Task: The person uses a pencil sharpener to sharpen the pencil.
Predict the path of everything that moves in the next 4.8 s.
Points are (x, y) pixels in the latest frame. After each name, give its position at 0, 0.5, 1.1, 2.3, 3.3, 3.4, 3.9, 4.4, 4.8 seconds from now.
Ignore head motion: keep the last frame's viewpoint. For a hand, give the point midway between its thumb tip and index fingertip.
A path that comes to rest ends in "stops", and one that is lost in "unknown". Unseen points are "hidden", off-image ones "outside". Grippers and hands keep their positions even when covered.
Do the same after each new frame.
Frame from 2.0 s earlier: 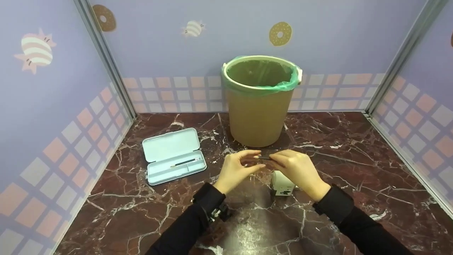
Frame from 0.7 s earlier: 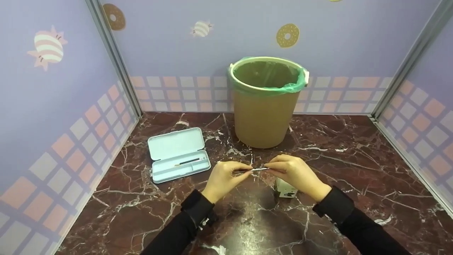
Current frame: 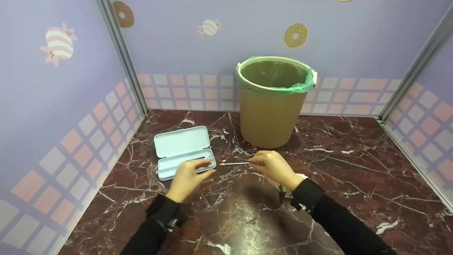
dark wooden pencil: (237, 164) (224, 158) (217, 154) (196, 154) stops
left hand: (211, 164) (169, 160) (165, 165) stops
right hand: (246, 161) (233, 155) (221, 151) (204, 152) (202, 151) (202, 151) (203, 151) (207, 150) (216, 154)

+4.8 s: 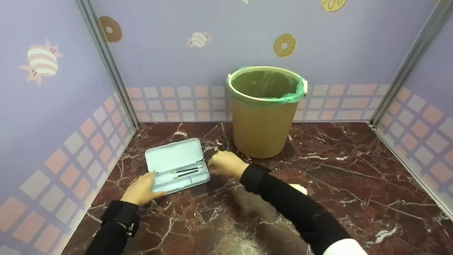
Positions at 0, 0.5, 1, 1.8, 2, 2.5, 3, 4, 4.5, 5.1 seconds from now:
cream hand-crank pencil sharpener: (297, 191) (297, 191) (297, 191) (289, 196) (284, 194) (275, 187) (274, 185) (268, 194) (266, 185) (263, 182)
left hand: (160, 180) (205, 175) (244, 185) (260, 191) (263, 190) (270, 189) (267, 189) (263, 196) (265, 189) (258, 183)
right hand: (210, 167) (235, 172) (267, 184) (281, 188) (278, 185) (271, 180) (268, 179) (266, 189) (264, 180) (261, 180)

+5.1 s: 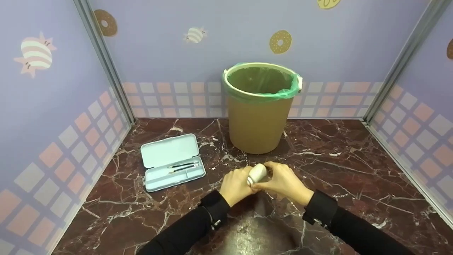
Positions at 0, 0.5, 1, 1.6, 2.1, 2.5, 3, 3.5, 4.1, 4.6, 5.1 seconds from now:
cream hand-crank pencil sharpener: (257, 176) (256, 189) (255, 192) stops
clear plastic shavings drawer: hidden hidden hidden hidden (265, 197) (272, 197) (283, 198) (293, 166) (293, 94) (285, 76) (270, 79)
left hand: (252, 178) (251, 189) (249, 192) stops
right hand: (255, 174) (258, 189) (256, 193) (256, 194) (256, 194) (268, 194) (282, 196) (293, 167) (293, 97) (285, 74) (273, 71)

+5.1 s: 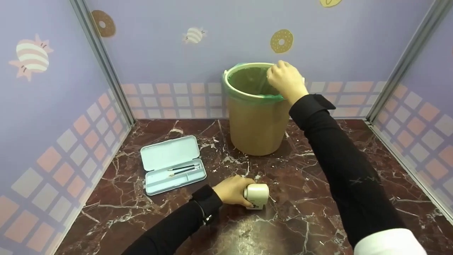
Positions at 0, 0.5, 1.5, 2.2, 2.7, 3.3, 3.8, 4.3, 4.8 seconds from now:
clear plastic shavings drawer: (271, 79) (267, 80) (275, 75) (282, 78) (290, 98) (290, 167) (283, 198) (272, 200) (269, 201)
right hand: (274, 71) (263, 75) (279, 73) (283, 78) (290, 98) (288, 167) (282, 195) (274, 196) (264, 196)

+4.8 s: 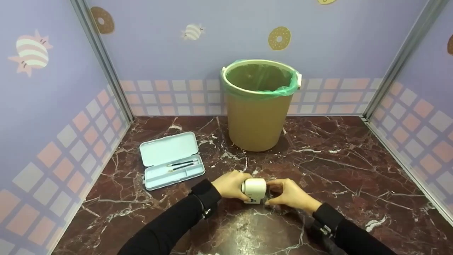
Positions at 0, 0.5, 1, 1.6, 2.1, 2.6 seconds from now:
cream hand-crank pencil sharpener: (255, 191) (255, 190) (255, 190) (255, 190) (261, 186) (310, 165)
left hand: (248, 189) (248, 190) (248, 189) (249, 190) (248, 181) (226, 154)
right hand: (262, 191) (257, 192) (256, 191) (254, 191) (262, 189) (311, 171)

